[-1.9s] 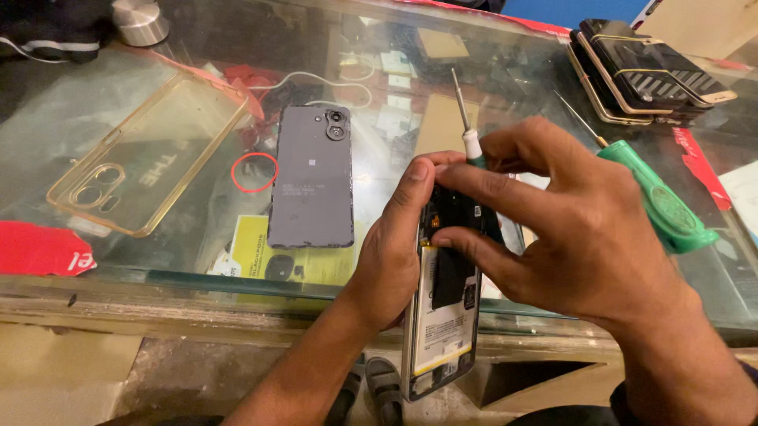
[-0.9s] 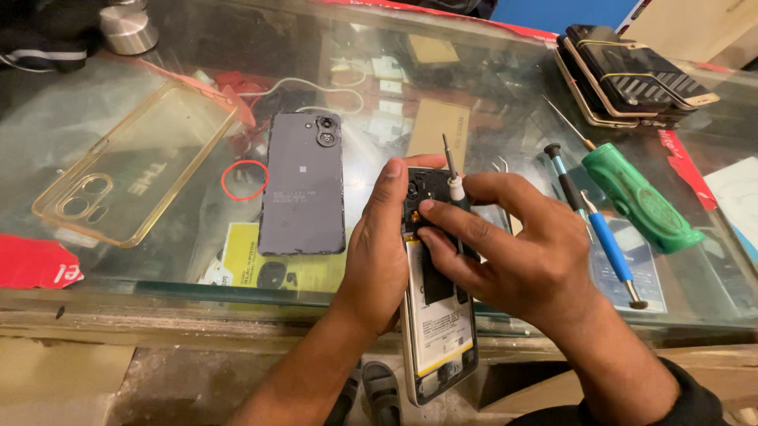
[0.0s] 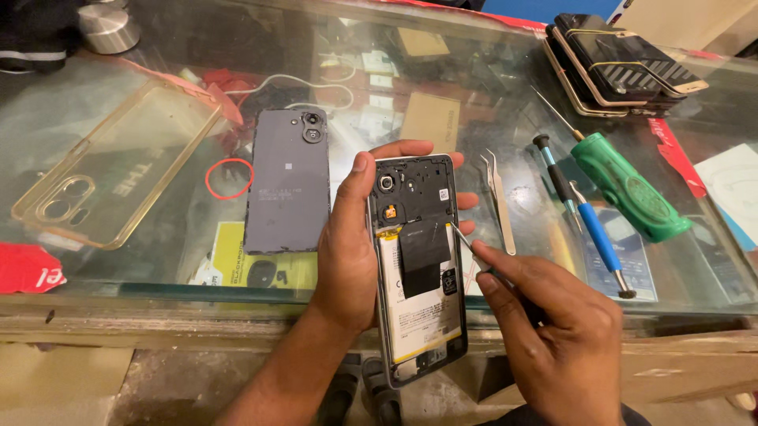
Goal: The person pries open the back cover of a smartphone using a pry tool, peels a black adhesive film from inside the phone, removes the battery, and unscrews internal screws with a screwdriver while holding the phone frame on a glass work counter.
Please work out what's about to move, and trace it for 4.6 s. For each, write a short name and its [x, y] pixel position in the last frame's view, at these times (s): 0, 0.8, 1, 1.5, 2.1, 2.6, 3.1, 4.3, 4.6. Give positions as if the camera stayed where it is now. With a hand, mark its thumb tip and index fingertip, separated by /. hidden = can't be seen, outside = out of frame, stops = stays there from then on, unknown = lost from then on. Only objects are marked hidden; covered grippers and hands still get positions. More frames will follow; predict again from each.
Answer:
opened smartphone frame: [418, 267] [418, 278] [409, 284] [414, 279] [420, 278] [422, 273] [422, 258] [403, 228] [400, 227]
slim dark green screwdriver with white collar: [497, 275] [493, 288] [499, 289] [511, 300] [505, 245] [517, 224] [685, 317] [612, 321] [606, 408]
white phone battery with yellow edges: [419, 295] [424, 305] [414, 308] [420, 303] [419, 304] [433, 298] [541, 351] [498, 325] [485, 364]
black adhesive film sheet: [424, 257] [418, 271] [414, 273] [419, 265] [432, 271] [446, 240] [418, 233] [406, 212] [405, 211]
left hand: [356, 158]/[424, 147] [357, 159]/[430, 154] [345, 152]/[430, 155] [358, 153]/[428, 151] [374, 158]/[439, 157] [366, 153]/[428, 155] [341, 144]/[399, 138] [357, 140]/[390, 108] [357, 140]/[390, 107]
right hand: [486, 276]/[488, 244] [476, 286]/[494, 256] [476, 286]/[488, 252] [486, 298]/[503, 266] [470, 246]/[476, 224] [485, 241]/[487, 233] [593, 349]/[611, 311] [529, 330]/[579, 307] [567, 396]/[563, 374]

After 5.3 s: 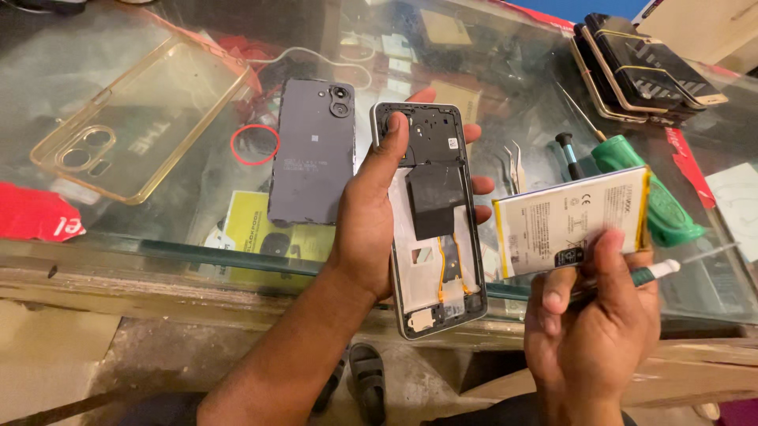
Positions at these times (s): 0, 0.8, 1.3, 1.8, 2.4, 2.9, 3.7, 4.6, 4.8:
opened smartphone frame: [429, 219] [59, 141] [250, 150] [414, 220] [422, 232] [419, 234] [419, 232] [421, 237] [417, 240]
slim dark green screwdriver with white collar: [643, 276] [464, 124] [387, 114] [538, 198] [516, 238] [550, 241] [511, 212] [515, 225] [501, 231]
white phone battery with yellow edges: [572, 222] [375, 155] [341, 147] [307, 138] stops
black adhesive film sheet: [435, 201] [47, 104] [254, 125] [421, 209] [458, 205] [465, 215] [424, 223] [431, 228] [421, 230]
left hand: [387, 122]/[430, 95] outside [91, 4]/[264, 4] [366, 112]/[453, 130] [389, 125]/[467, 155] [387, 128]/[462, 157] [406, 227]/[441, 139] [405, 133]/[446, 150] [414, 147]/[444, 145]
right hand: [629, 241]/[603, 242] [425, 121]/[409, 110] [360, 113]/[352, 94] [524, 198]/[519, 151] [450, 238]/[474, 185] [503, 228]/[522, 179] [508, 219]/[524, 173] [455, 232]/[468, 192] [442, 215]/[453, 196]

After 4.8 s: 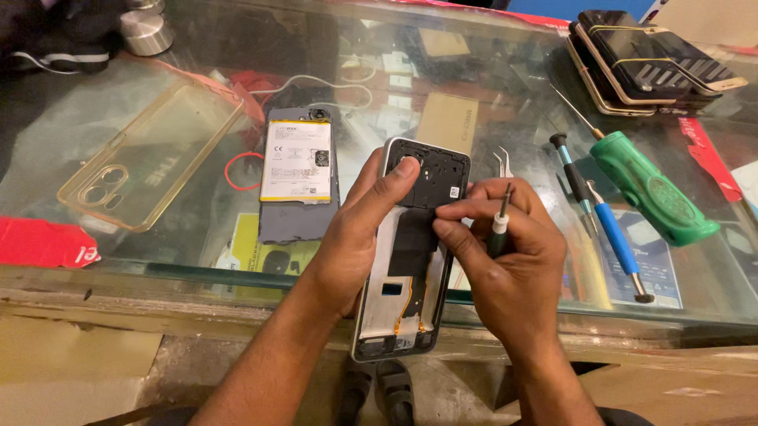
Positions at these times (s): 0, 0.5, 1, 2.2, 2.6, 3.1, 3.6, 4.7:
slim dark green screwdriver with white collar: [497, 238] [498, 236] [513, 219] [567, 212] [567, 213] [577, 259] [501, 245] [500, 181]
black adhesive film sheet: [413, 241] [421, 246] [469, 190] [547, 175] [486, 182] [483, 224] hidden hidden
left hand: [398, 161]/[431, 156] [406, 169]/[430, 147] [415, 193]/[441, 169] [399, 176]/[434, 163] [396, 166]/[429, 153] [346, 133]/[437, 160] [352, 136]/[447, 167] [368, 145]/[441, 173]
right hand: [438, 225]/[446, 206] [450, 234]/[447, 204] [464, 199]/[462, 190] [524, 188]/[535, 190] [535, 201]/[505, 179] [519, 211]/[519, 199] [475, 251]/[487, 182] [511, 176]/[491, 133]

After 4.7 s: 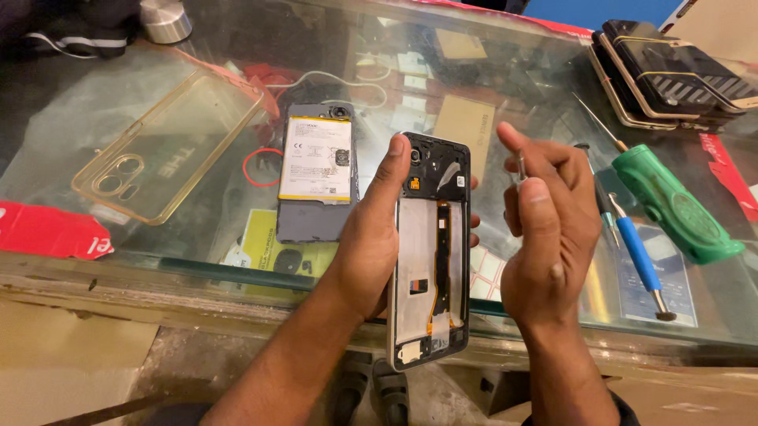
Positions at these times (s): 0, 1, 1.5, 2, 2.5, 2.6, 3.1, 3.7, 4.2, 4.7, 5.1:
opened smartphone frame: [430, 248] [433, 266] [430, 267] [433, 267] [429, 270] [429, 269] [428, 257] [424, 259] stops
slim dark green screwdriver with white collar: [522, 189] [503, 197] [485, 215] [527, 204] [466, 213] [466, 211] [546, 210] [524, 232] [509, 257] [529, 310] [495, 296]
small scrap of black adhesive film: [443, 172] [453, 184] [454, 183] [460, 190] [454, 177] [454, 174] [451, 182] [445, 182] [448, 187] stops
left hand: [388, 146]/[459, 178] [420, 157]/[461, 160] [422, 162]/[457, 164] [428, 159]/[461, 165] [424, 160]/[455, 171] [423, 163]/[455, 170] [405, 153]/[451, 141] [401, 150]/[447, 146] [403, 154]/[450, 151] stops
right hand: [534, 185]/[515, 140] [464, 189]/[471, 188] [448, 210]/[456, 202] [481, 189]/[483, 192] [446, 209]/[454, 201] [448, 210]/[456, 201] [558, 195]/[570, 147] [518, 288]/[538, 175] [468, 216]/[496, 209] [492, 262]/[505, 245] [459, 258]/[475, 250]

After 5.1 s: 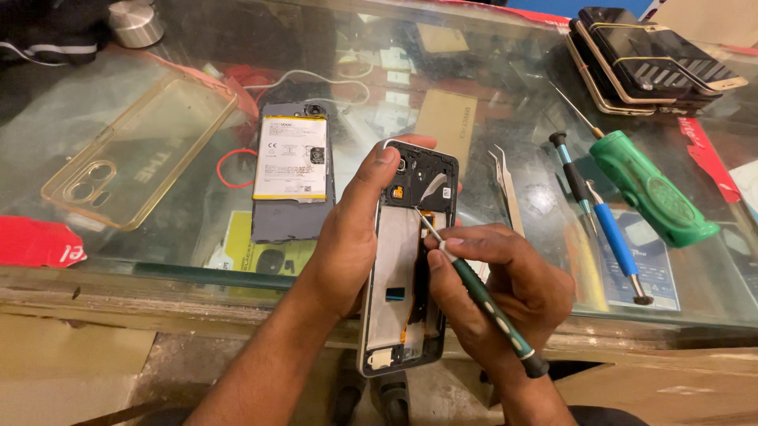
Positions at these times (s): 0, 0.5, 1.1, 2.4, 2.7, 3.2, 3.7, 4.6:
slim dark green screwdriver with white collar: [476, 288] [465, 284] [476, 286] [463, 229] [502, 220] [471, 232] [501, 220] [555, 229]
small scrap of black adhesive film: [429, 181] [426, 181] [431, 185] [425, 180] [437, 184] [426, 184] [450, 188] [483, 188]
left hand: [381, 152]/[427, 145] [379, 154]/[427, 149] [386, 151]/[435, 150] [391, 156]/[433, 153] [394, 155]/[438, 154] [395, 161]/[439, 160] [402, 161]/[449, 163] [371, 149]/[417, 140]
right hand: [440, 252]/[455, 243] [433, 245]/[448, 236] [441, 248]/[457, 244] [432, 189]/[439, 186] [458, 182]/[457, 183] [430, 186]/[440, 185] [467, 172]/[471, 174] [511, 199]/[507, 188]

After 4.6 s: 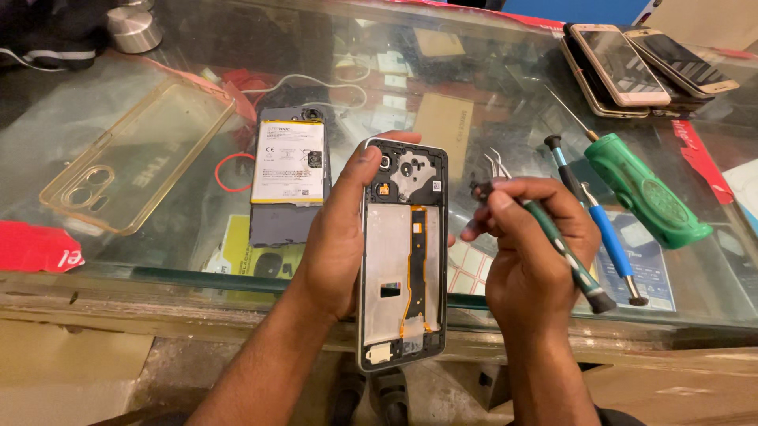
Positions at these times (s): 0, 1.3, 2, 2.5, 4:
slim dark green screwdriver with white collar: [552, 231] [506, 350] [481, 252] [457, 239] [575, 244]
small scrap of black adhesive film: [481, 191] [451, 337] [413, 206] [414, 192] [505, 176]
right hand: [509, 201]/[504, 191] [458, 319]/[464, 312] [428, 214]/[432, 194] [420, 198]/[429, 191] [531, 185]/[526, 197]

